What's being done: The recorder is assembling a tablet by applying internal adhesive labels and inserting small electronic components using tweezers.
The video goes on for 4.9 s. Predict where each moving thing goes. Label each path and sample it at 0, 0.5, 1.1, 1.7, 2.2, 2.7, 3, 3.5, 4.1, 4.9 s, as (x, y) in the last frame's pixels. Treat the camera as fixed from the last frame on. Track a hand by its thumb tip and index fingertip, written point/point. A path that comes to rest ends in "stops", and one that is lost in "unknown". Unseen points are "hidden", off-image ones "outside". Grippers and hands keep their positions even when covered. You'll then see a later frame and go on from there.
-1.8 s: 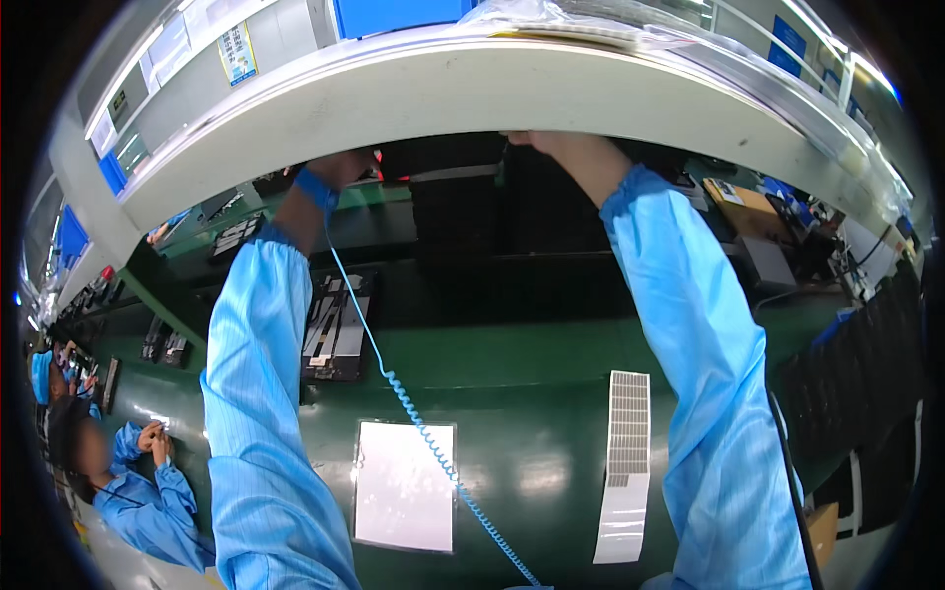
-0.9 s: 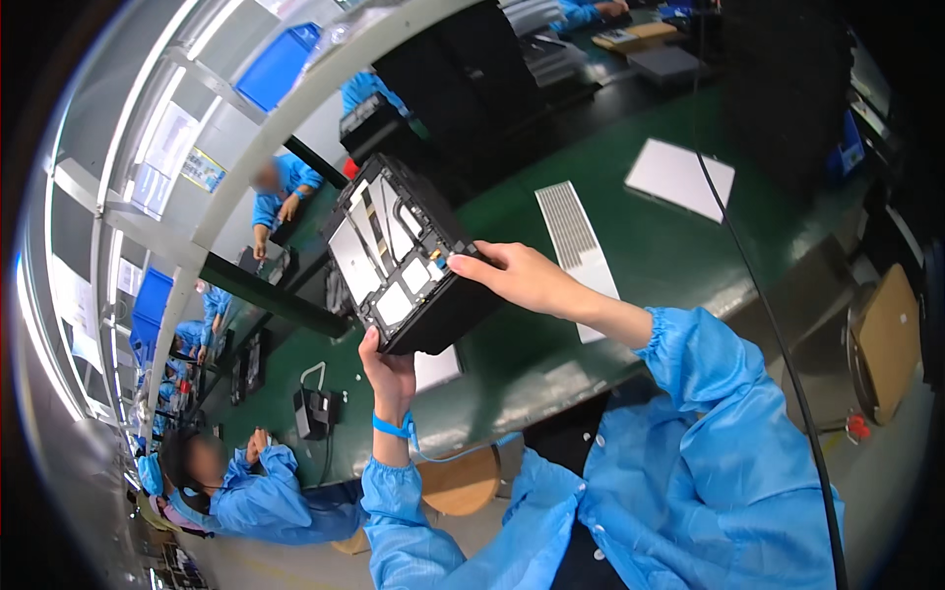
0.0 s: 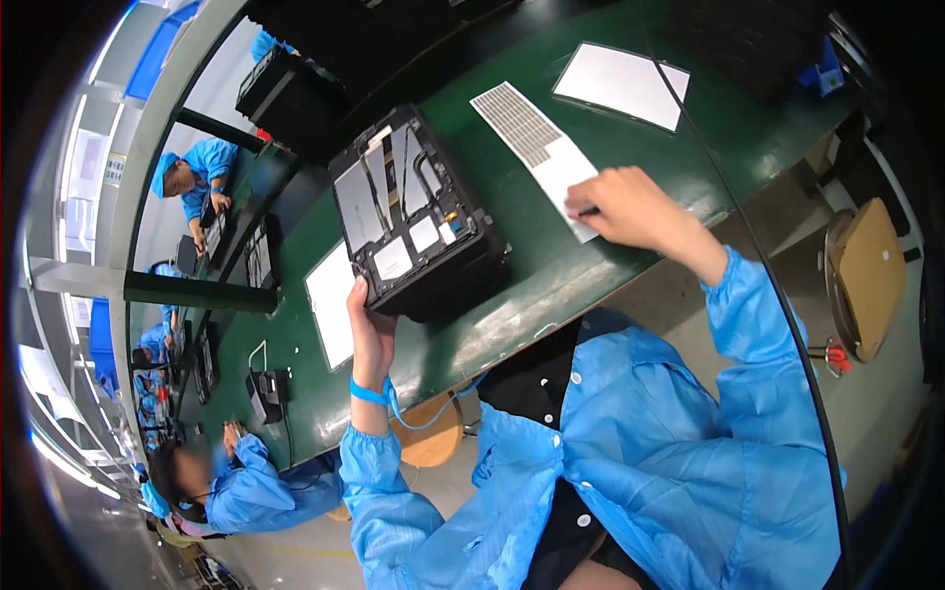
open tablet chassis: (403, 204) (424, 193) (443, 218) (414, 221) stops
stack of open tablet chassis: (439, 251) (455, 252) (458, 265) (439, 263) (437, 241) stops
black tweezers: (588, 212) (487, 120) (609, 213) (550, 300) (611, 230) (553, 137) (557, 150) (560, 155) (558, 109) (370, 121)
small gray adhesive label: hidden hidden hidden hidden hidden hidden hidden (540, 199) (532, 144) (361, 168)
left hand: (350, 282)/(375, 265) (404, 321)/(446, 295) (351, 358)/(345, 326) (339, 271)/(373, 246) (571, 333)/(588, 298) (592, 275)/(599, 232) (607, 269)/(607, 232) (613, 275)/(615, 233) (625, 312)/(636, 274) (362, 203)/(340, 169)
right hand: (581, 210)/(565, 200) (490, 138)/(470, 134) (591, 221)/(567, 193) (543, 294)/(528, 255) (614, 220)/(579, 196) (535, 108)/(541, 152) (543, 157)/(537, 155) (550, 172)/(545, 169) (548, 106)/(542, 114) (352, 134)/(371, 136)

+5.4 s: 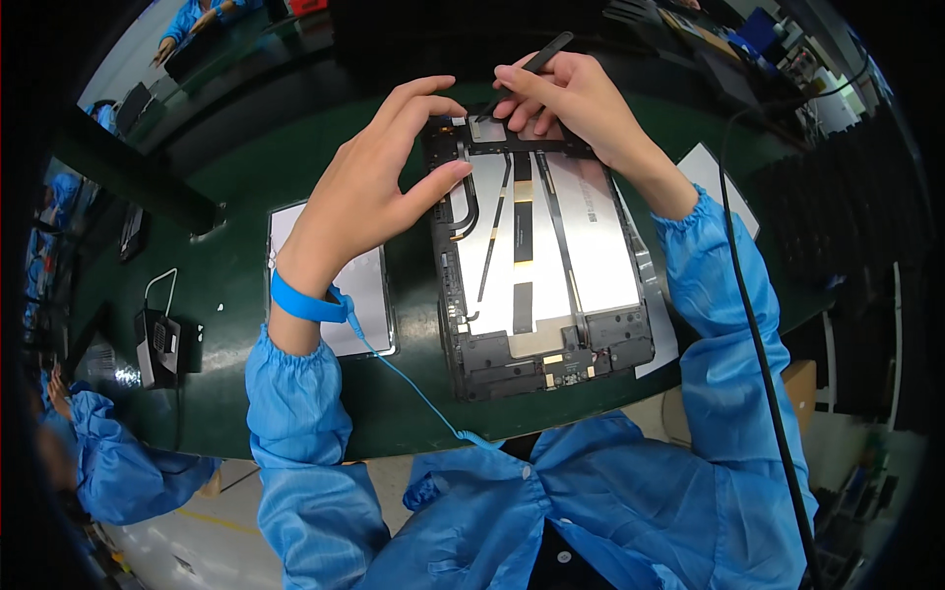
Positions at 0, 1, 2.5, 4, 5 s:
black tweezers: (526, 72) (643, 233) (596, 85) (642, 70) (272, 149)
left hand: (458, 167)/(459, 111) (648, 400)/(679, 375) (577, 173)/(594, 150) (285, 236)/(283, 229) (279, 265)/(272, 257)
right hand: (502, 74)/(499, 87) (638, 235)/(625, 232) (593, 75)/(574, 92) (610, 55)/(596, 41) (253, 182)/(261, 171)

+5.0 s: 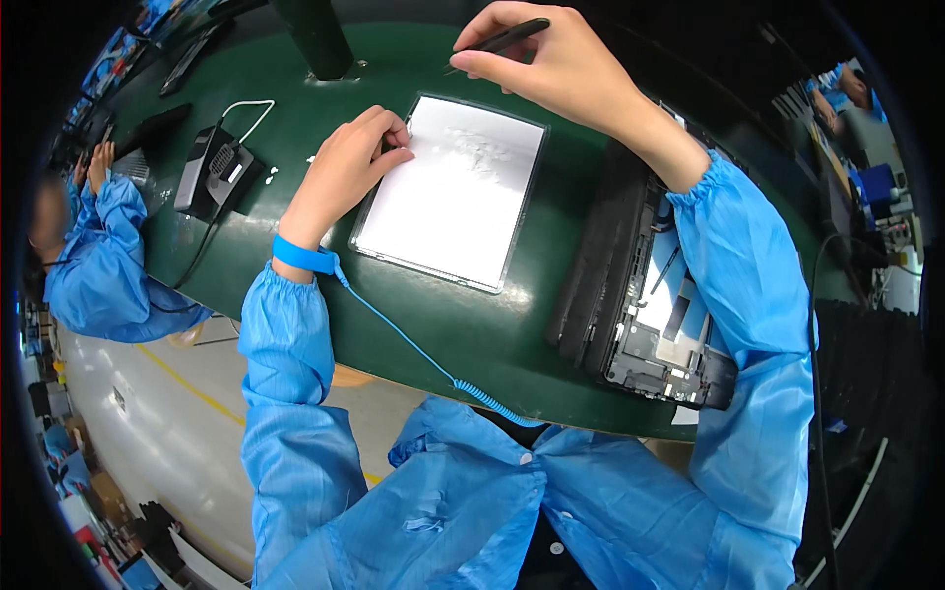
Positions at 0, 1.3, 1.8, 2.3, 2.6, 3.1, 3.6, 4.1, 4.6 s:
black tweezers: (502, 40) (508, 76) (505, 91) (513, 80) (503, 96) (509, 90) (706, 89) (814, 218) (762, 183)
tiny adhesive-backed component: hidden (456, 92) (462, 105) (473, 101) (472, 110) (480, 102) (659, 86) (783, 198) (739, 165)
left hand: (404, 151)/(400, 139) (446, 93)/(437, 89) (454, 101)/(460, 101) (453, 106)/(453, 109) (465, 110)/(465, 113) (458, 115)/(460, 121) (443, 139)/(429, 138) (778, 210)/(781, 185) (736, 168)/(736, 155)
right hand: (465, 56)/(470, 51) (468, 82)/(474, 91) (481, 97)/(479, 101) (485, 90)/(494, 94) (485, 101)/(491, 108) (489, 95)/(495, 94) (675, 86)/(677, 81) (798, 209)/(791, 197) (732, 193)/(739, 162)

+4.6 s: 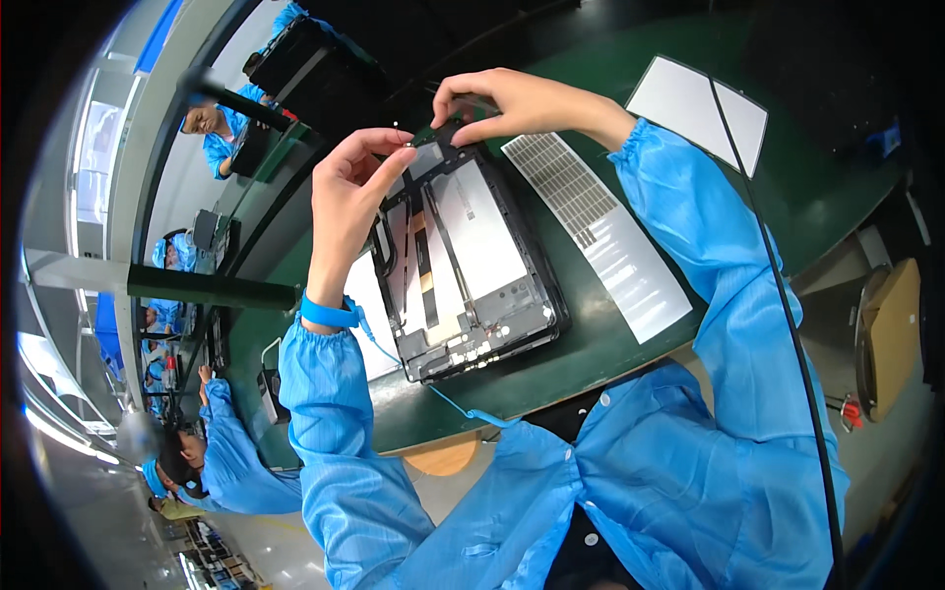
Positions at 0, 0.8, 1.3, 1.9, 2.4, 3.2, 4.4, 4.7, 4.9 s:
open tablet chassis: (455, 251) (455, 251) (455, 251) (455, 251) (455, 251) (455, 251) (470, 230) (457, 172) (425, 84)
black tweezers: (470, 102) (449, 90) (450, 88) (451, 85) (455, 97) (468, 114) (535, 197) (497, 122) (434, 32)
tiny adhesive-backed component: (412, 145) (429, 132) (428, 138) (430, 141) (437, 156) (447, 161) hidden hidden hidden
left hand: (407, 154)/(404, 143) (425, 140)/(422, 132) (423, 147)/(420, 131) (426, 147)/(415, 134) (433, 165)/(424, 161) (439, 168)/(430, 165) (395, 294)/(363, 250) (344, 297)/(335, 237) (417, 283)/(392, 244)
right hand: (456, 146)/(441, 121) (430, 120)/(424, 109) (437, 139)/(428, 111) (435, 138)/(430, 109) (442, 144)/(434, 119) (444, 161)/(444, 123) (499, 217)/(508, 186) (450, 148)/(457, 105) (407, 58)/(417, 34)

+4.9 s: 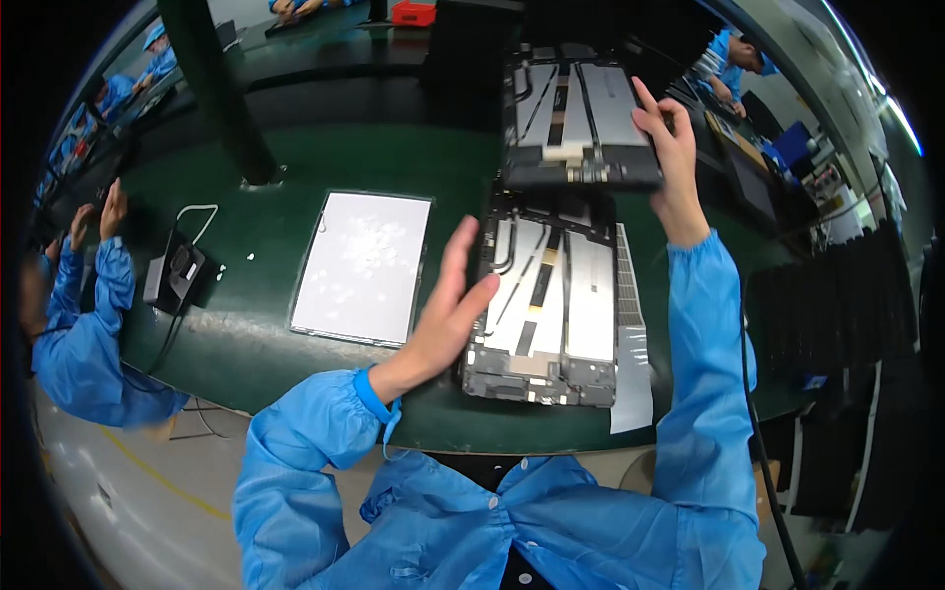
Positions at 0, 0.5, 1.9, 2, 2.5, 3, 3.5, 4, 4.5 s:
open tablet chassis: (576, 118) (527, 131) (390, 113) stops
black tweezers: (667, 121) (564, 110) (643, 306) (644, 306) (644, 309) (642, 305) (652, 195) (578, 162) (579, 165)
left hand: (492, 274)/(475, 216) (506, 313)/(484, 234) (612, 411)/(629, 369) (613, 412)/(629, 369) (612, 408)/(628, 366) (620, 406)/(629, 365) (637, 477)/(669, 458) (516, 217)/(518, 167) (513, 216)/(521, 172)
right hand: (636, 112)/(652, 104) (552, 119)/(564, 111) (634, 307)/(624, 302) (634, 307)/(625, 302) (635, 307)/(626, 302) (635, 304)/(626, 301) (640, 189)/(617, 188) (563, 154)/(551, 165) (562, 160)/(554, 168)

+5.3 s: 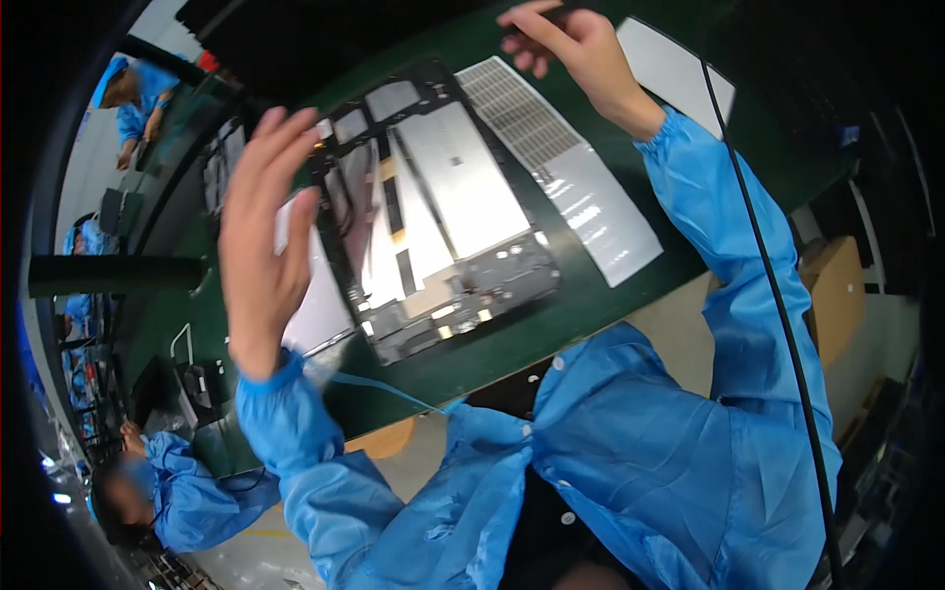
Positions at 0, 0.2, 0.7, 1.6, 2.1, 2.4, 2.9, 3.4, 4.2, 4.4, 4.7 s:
black tweezers: (543, 15) (592, 116) (573, 135) (592, 85) (440, 28) (439, 34) (427, 44) (441, 16) (197, 152) (220, 193) (236, 218)
tiny adhesive-backed component: hidden hidden hidden hidden hidden hidden hidden hidden hidden (240, 262) (225, 250)
left hand: (307, 190)/(317, 139) (549, 404)/(583, 350) (602, 268)/(619, 226) (607, 276)/(634, 232) (370, 120)/(375, 86) (383, 116)/(384, 83) (382, 116)/(385, 86) (391, 115)/(405, 91) (251, 274)/(244, 270) (238, 269)/(235, 264) (223, 260)/(219, 258)
right hand: (518, 28)/(502, 29) (567, 116)/(557, 118) (561, 143)/(553, 141) (579, 82)/(562, 88) (417, 27)/(422, 44) (422, 34)/(429, 47) (419, 24)/(430, 45) (413, 31)/(424, 41) (182, 164)/(181, 171) (205, 219)/(208, 216) (221, 251)/(245, 249)

